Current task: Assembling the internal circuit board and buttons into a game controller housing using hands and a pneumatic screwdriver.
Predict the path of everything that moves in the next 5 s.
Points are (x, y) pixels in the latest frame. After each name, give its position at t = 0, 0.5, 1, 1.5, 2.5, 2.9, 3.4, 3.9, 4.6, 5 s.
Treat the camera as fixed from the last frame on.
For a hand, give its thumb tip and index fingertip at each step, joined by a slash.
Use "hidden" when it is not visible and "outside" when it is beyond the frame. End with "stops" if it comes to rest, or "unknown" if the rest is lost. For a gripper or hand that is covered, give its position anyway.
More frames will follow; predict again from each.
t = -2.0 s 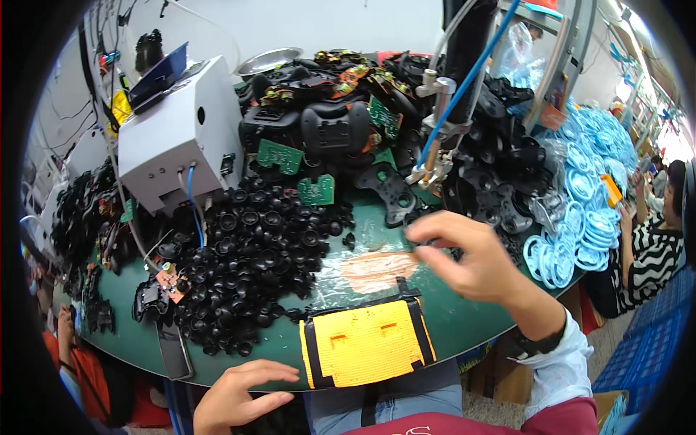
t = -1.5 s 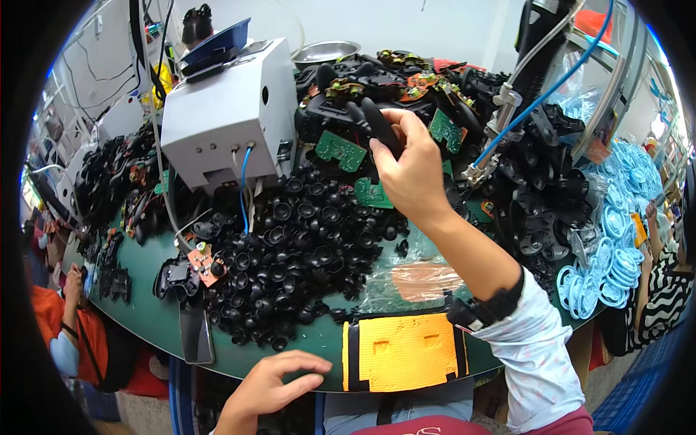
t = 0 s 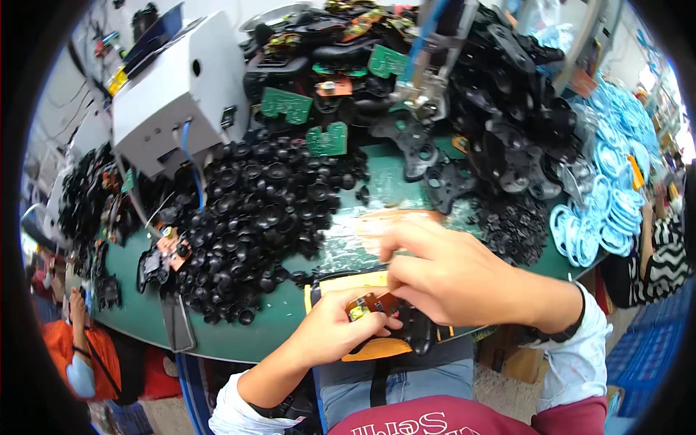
black controller back housing: (405, 324) (402, 300) (402, 300) (402, 300) (402, 300) (402, 300) (390, 306) stops
orange and green circuit board: (372, 307) (350, 301) (350, 308) (359, 304) (374, 298) (388, 299) (403, 263) (395, 293) (390, 298) (389, 298)
small black button piece: hidden (476, 246) (467, 252) (447, 258) (393, 309) hidden hidden hidden hidden hidden
left hand: (386, 306)/(398, 293) (318, 294)/(354, 285) (327, 304)/(351, 296) (367, 316)/(363, 291) (384, 313)/(373, 286) (384, 321)/(384, 291) (379, 347)/(370, 314) (381, 346)/(360, 319) (366, 343)/(370, 318) (356, 333)/(350, 318)
right hand: (402, 285)/(406, 275) (480, 243)/(480, 236) (473, 253)/(476, 248) (455, 264)/(454, 258) (398, 314)/(403, 299) (400, 325)/(378, 267) (429, 258)/(429, 234) (417, 289)/(417, 267) (414, 298)/(415, 273) (415, 302)/(399, 291)

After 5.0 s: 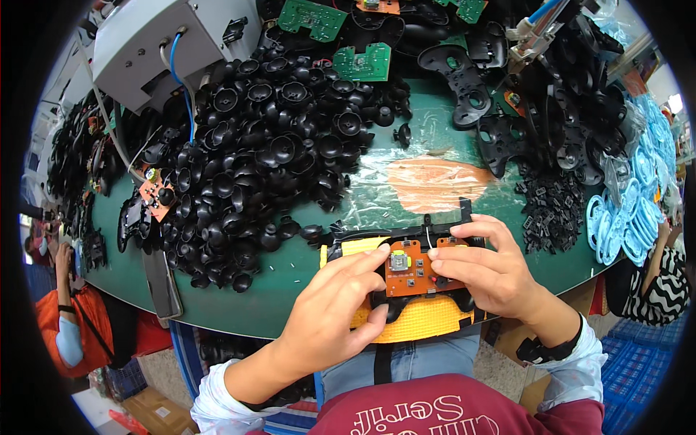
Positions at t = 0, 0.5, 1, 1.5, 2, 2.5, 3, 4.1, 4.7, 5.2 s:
black thumbstick cap: hidden hidden (309, 250) (344, 269) (385, 262) (399, 266) (402, 266) (396, 264) (386, 271) (391, 271)
black thumbstick cap: hidden hidden hidden (488, 233) (464, 260) (458, 261) (462, 262) (457, 259) (449, 261) (449, 261)
black controller front shell: (503, 141) (503, 141) (503, 141) (503, 141) (503, 141) (503, 141) (503, 141) (503, 141) (503, 141) (501, 184)
left hand: (379, 309)/(376, 294) (346, 283)/(365, 263) (311, 265)/(303, 258) (342, 283)/(341, 254) (378, 281)/(382, 253) (398, 283)/(398, 257) (404, 279)/(391, 263) (394, 276)/(400, 250) (403, 310)/(405, 242) (404, 294)/(323, 153)
right hand: (452, 277)/(438, 264) (457, 271)/(441, 263) (335, 220)/(336, 209) (493, 247)/(484, 223) (472, 273)/(479, 251) (465, 277)/(465, 256) (463, 274)/(469, 256) (456, 272)/(462, 253) (465, 265)/(474, 236) (555, 253)/(553, 181)

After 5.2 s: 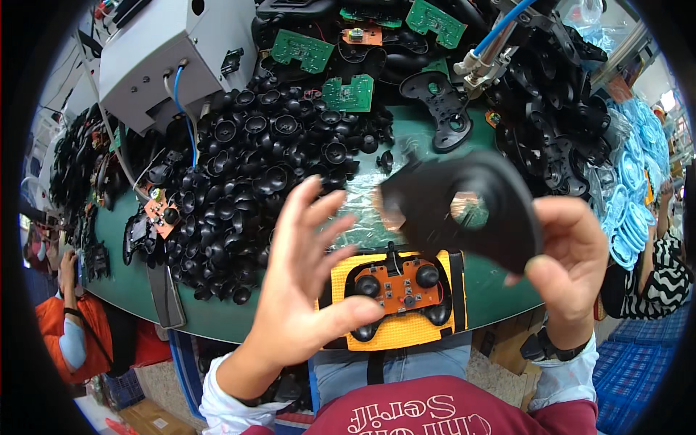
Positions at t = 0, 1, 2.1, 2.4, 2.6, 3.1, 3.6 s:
black controller back housing: (398, 295) (404, 298) (419, 338) (418, 345) (420, 343) (424, 303) (393, 320)
black controller front shell: (462, 209) (401, 291) (419, 349) (417, 355) (418, 353) (425, 304) (391, 333)
left hand: (377, 306)/(309, 184) (386, 327)/(368, 263) (406, 354)/(405, 319) (411, 354)/(410, 322) (410, 352)/(412, 321) (396, 337)/(345, 257) (372, 351)/(360, 324)
right hand: (520, 267)/(516, 201) (424, 318)/(427, 266) (420, 357)/(421, 319) (418, 353)/(418, 326) (418, 346)/(418, 326) (426, 360)/(444, 258) (422, 335)/(424, 305)

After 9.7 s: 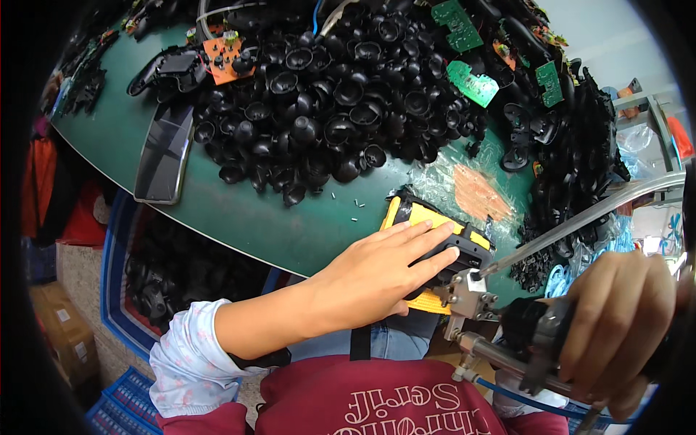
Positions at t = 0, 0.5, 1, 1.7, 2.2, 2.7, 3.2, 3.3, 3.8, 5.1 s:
black controller back housing: (444, 261) (474, 270) (455, 281) hidden hidden hidden hidden hidden hidden hidden
black controller front shell: (442, 269) (472, 277) (453, 287) hidden hidden hidden hidden hidden hidden hidden
pneumatic screwdriver with blue hose: (555, 337) (631, 204) (645, 131) stops
black controller back housing: hidden hidden hidden hidden hidden (513, 168) (477, 270) (475, 270) (473, 279) (449, 302)
orange and green circuit board: (472, 84) (472, 84) (472, 84) (472, 84) (466, 80) (521, 111) (491, 224) (480, 230) (474, 260) (486, 267)
left hand: (402, 307)/(453, 251) (419, 290)/(449, 245) (430, 302)/(439, 264) (351, 189)/(344, 144) (471, 78)/(461, 68) (543, 99)/(537, 100) (499, 247)/(495, 222) (481, 249)/(481, 223) (487, 269)/(477, 222) (487, 279)/(483, 262)

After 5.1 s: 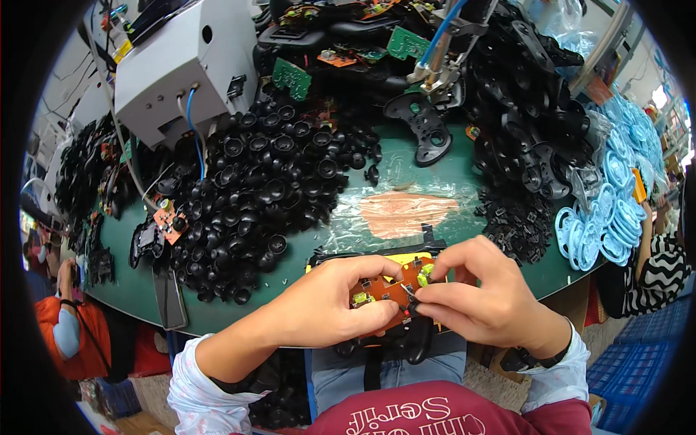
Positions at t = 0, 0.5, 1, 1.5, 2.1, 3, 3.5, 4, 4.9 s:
black controller back housing: (397, 332) (398, 330) (403, 329) (387, 330) (387, 330) (387, 330) (387, 330) (387, 330) (403, 318)
orange and green circuit board: (394, 296) (414, 290) (427, 285) (386, 280) (383, 279) (389, 276) (392, 285) (387, 289) (401, 289)
small black button piece: hidden hidden hidden (477, 211) (416, 285) (418, 291) hidden hidden hidden
left hand: (397, 308)/(405, 286) (398, 315)/(402, 293) (410, 312)/(413, 288) (372, 299)/(367, 276) (392, 295)/(387, 265) (399, 301)/(386, 266) (393, 307)/(391, 282) (371, 265)/(377, 268) (397, 337)/(370, 312)
right hand: (432, 306)/(432, 289) (429, 314)/(430, 300) (438, 305)/(440, 294) (484, 210)/(485, 206) (425, 285)/(422, 278) (421, 292)/(425, 285) (411, 320)/(399, 255) (426, 282)/(419, 254) (437, 282)/(441, 256)

